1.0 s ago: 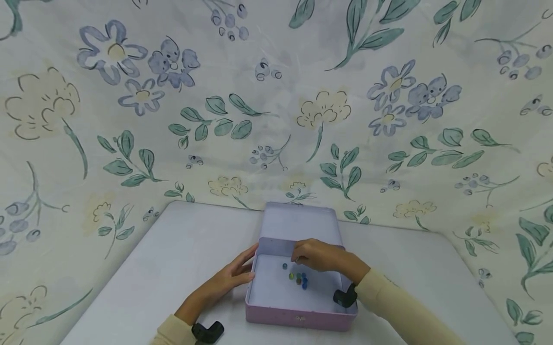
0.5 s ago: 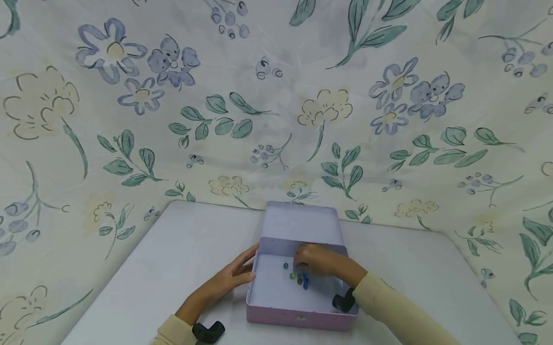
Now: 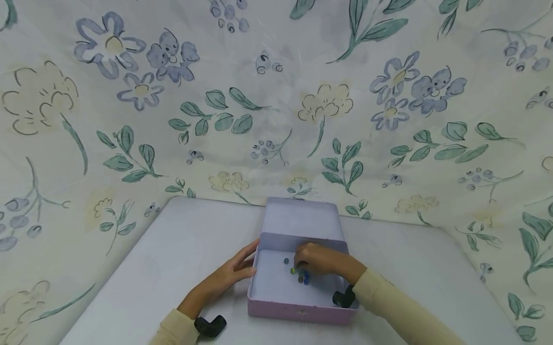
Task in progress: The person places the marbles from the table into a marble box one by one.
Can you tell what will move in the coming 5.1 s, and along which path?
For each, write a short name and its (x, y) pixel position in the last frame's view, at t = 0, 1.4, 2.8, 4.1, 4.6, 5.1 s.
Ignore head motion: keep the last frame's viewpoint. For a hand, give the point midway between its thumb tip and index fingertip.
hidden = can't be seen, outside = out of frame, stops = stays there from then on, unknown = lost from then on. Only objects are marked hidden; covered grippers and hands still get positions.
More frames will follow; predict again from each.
blue glass marble: hidden (373, 302) (373, 302) (377, 291) (374, 269) (349, 254)
right hand: (282, 267) (316, 254) (355, 294) (363, 293) (359, 271) (334, 255)

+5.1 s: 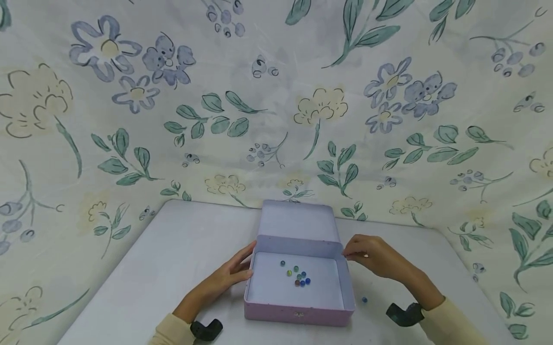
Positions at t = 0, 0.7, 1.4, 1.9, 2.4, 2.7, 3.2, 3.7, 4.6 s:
blue glass marble: (345, 256) (310, 249) (283, 260) (281, 269) (283, 272) (284, 272) (289, 274) stops
right hand: (330, 256) (297, 250) (270, 260) (266, 269) (267, 273) (267, 273) (271, 262) (284, 255) (333, 262)

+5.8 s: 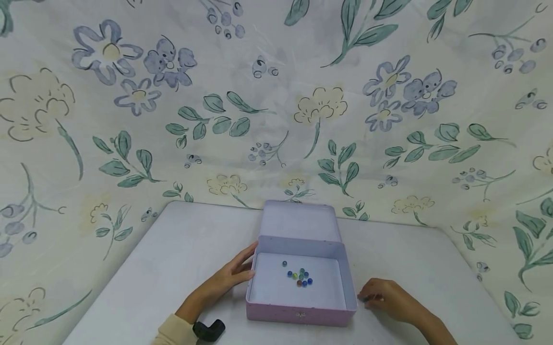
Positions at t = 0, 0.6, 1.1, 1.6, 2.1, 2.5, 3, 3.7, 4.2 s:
dark blue glass marble: (365, 299) (363, 294) (366, 280) (361, 260) (336, 251) (314, 247) (296, 252) (291, 265) (292, 269)
right hand: (346, 300) (349, 294) (351, 281) (347, 263) (322, 253) (300, 250) (281, 254) (278, 266) (277, 272)

